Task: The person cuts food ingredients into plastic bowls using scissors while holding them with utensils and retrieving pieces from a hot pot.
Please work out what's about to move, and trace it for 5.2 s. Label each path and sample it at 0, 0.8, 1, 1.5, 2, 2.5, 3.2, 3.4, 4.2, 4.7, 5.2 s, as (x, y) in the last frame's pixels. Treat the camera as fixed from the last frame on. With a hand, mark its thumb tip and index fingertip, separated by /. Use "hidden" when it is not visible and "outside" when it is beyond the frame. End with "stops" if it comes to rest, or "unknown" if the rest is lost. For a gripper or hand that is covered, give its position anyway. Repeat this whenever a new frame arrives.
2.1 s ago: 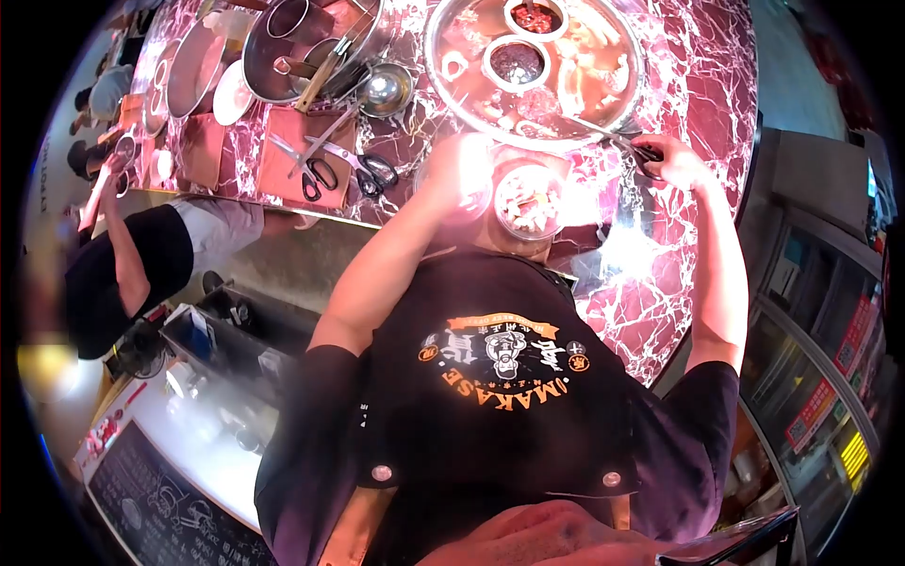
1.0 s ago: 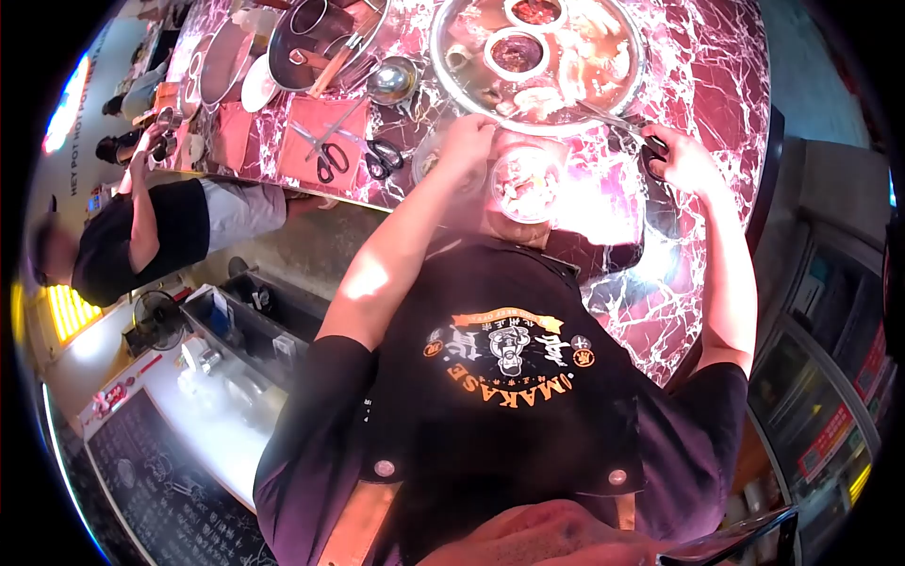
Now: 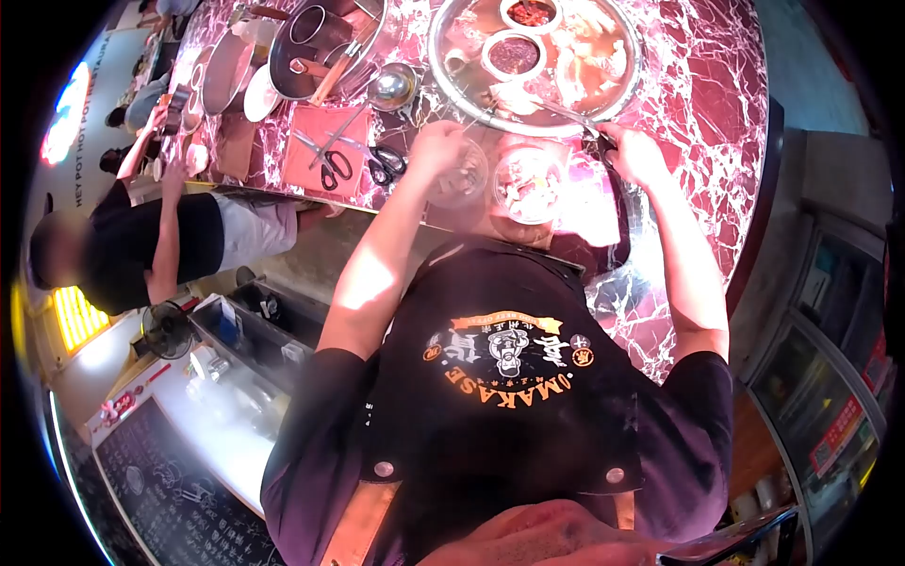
black-handled kitchen scissors: (585, 125) (589, 124) (585, 122) (594, 143) (590, 135) (598, 147) (500, 208) (474, 204) (477, 223) (487, 222) (478, 188)
thin metal skewer: (475, 122) (499, 120) (505, 119) (521, 119) (515, 115) (486, 105) (414, 187) (422, 191) (406, 194) (408, 200) (399, 189)
left hand: (456, 132)/(456, 130) (481, 132)/(481, 126) (488, 125)/(492, 115) (512, 137)/(513, 133) (500, 130)/(502, 132) (471, 133)/(478, 125) (399, 197)/(408, 191) (407, 203)/(414, 197) (390, 208)/(396, 200) (393, 208)/(399, 201) (377, 203)/(384, 199)
right hand: (609, 151)/(602, 128) (615, 151)/(604, 127) (610, 150)/(600, 125) (613, 180)/(617, 150) (607, 172)/(612, 141) (613, 184)/(614, 150) (522, 245)/(521, 205) (493, 239)/(493, 199) (496, 260)/(495, 225) (511, 259)/(506, 224) (520, 225)/(499, 190)

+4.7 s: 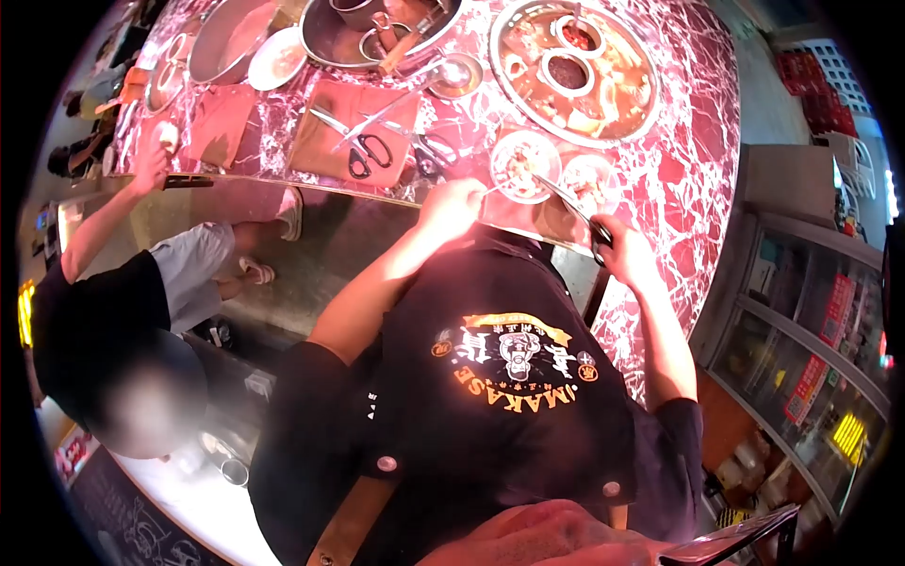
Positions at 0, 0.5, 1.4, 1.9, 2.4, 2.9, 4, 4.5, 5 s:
black-handled kitchen scissors: (580, 215) (567, 184) (659, 114) (647, 84) (688, 92) (667, 117) (659, 107) (659, 110) (657, 122)
thin metal skewer: (496, 188) (512, 172) (573, 88) (593, 62) (620, 53) (610, 92) (591, 79) (603, 85) (606, 94)
left hand: (480, 195)/(482, 189) (484, 184)/(484, 182) (526, 113)/(523, 113) (578, 61)/(574, 61) (611, 53)/(608, 52) (592, 101)/(599, 92) (575, 81)/(574, 85) (592, 88)/(591, 93) (597, 101)/(602, 103)
right hand: (604, 247)/(598, 217) (605, 219)/(590, 187) (665, 139)/(667, 122) (663, 103)/(654, 86) (704, 121)/(699, 96) (683, 152)/(681, 126) (671, 124)/(668, 114) (668, 131)/(667, 119) (659, 149)/(669, 132)

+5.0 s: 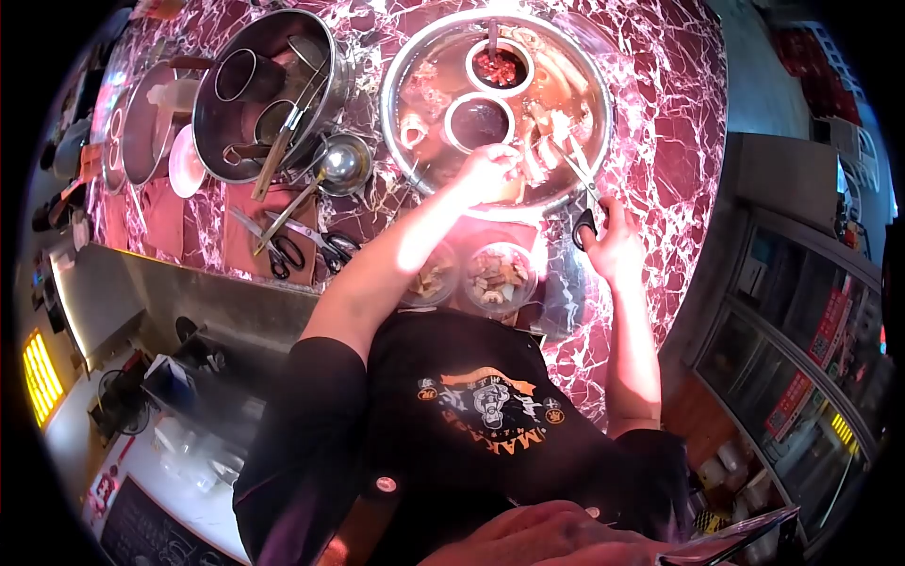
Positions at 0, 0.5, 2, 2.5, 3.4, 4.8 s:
black-handled kitchen scissors: (588, 191) (580, 185) (465, 340) (469, 337) (525, 341) (463, 142)
thin metal skewer: (529, 147) (525, 142) (389, 294) (387, 294) (364, 277) (358, 194)
left hand: (517, 160)/(524, 160) (512, 153)/(517, 154) (369, 299)/(382, 300) (368, 303)/(376, 298) (364, 306)/(360, 297) (368, 219)/(370, 211)
right hand: (586, 230)/(605, 202) (585, 225)/(590, 199) (481, 371)/(481, 343) (488, 374)/(490, 344) (515, 355)/(533, 336) (498, 154)/(493, 140)

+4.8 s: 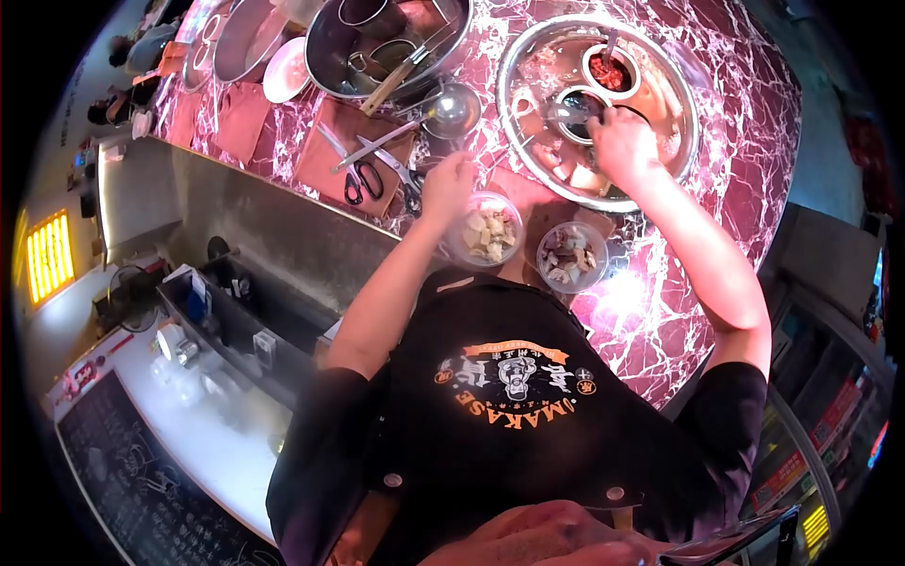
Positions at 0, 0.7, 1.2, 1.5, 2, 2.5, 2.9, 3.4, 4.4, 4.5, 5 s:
black-handled kitchen scissors: (577, 120) (615, 160) (617, 294) (611, 308) (625, 306) (669, 134) (686, 99) (683, 97) (673, 83) (677, 88) (683, 119)
thin metal skewer: (465, 139) (488, 162) (466, 187) (458, 196) (447, 171) (533, 76) (590, 49) (612, 51) (632, 58) (627, 61) (622, 49)
left hand: (469, 164)/(470, 159) (475, 169)/(477, 165) (449, 198)/(456, 191) (436, 209)/(444, 201) (435, 184)/(442, 176) (515, 85)/(514, 92) (573, 51)/(572, 54) (594, 55)/(595, 58) (624, 61)/(616, 59) (615, 64)/(611, 62) (610, 50)/(607, 49)
right hand: (606, 139)/(602, 127) (634, 182)/(616, 157) (635, 333)/(631, 304) (627, 349)/(623, 317) (644, 350)/(641, 315) (682, 176)/(684, 145) (694, 118)/(693, 103) (690, 97)/(677, 92) (684, 92)/(671, 80) (688, 99)/(676, 88) (690, 140)/(689, 125)

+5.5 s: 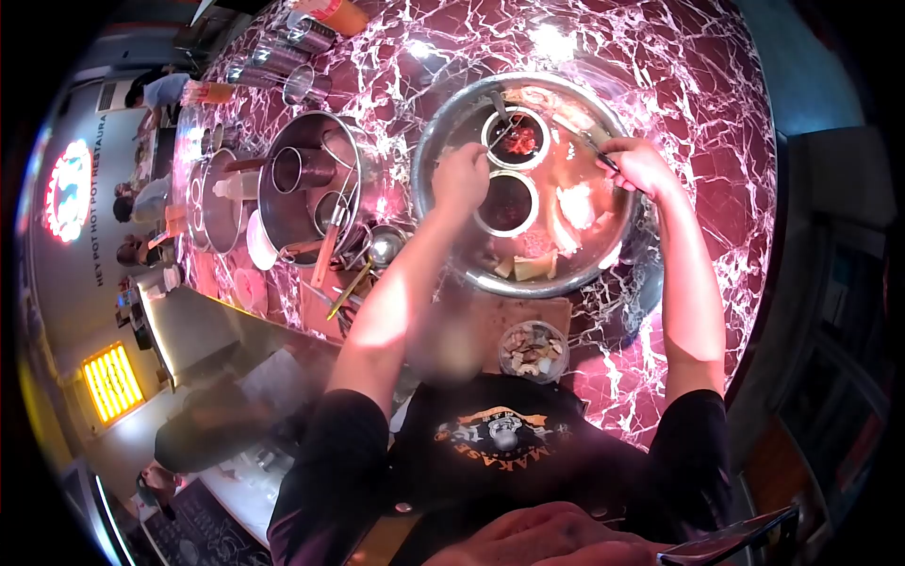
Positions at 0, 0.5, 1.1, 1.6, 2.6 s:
black-handled kitchen scissors: (594, 149) (568, 132) (570, 144) (567, 144) (588, 156)
right hand: (606, 158)/(596, 153) (577, 150)/(578, 131) (580, 167)/(583, 148) (576, 171)/(580, 147) (598, 190)/(601, 160)

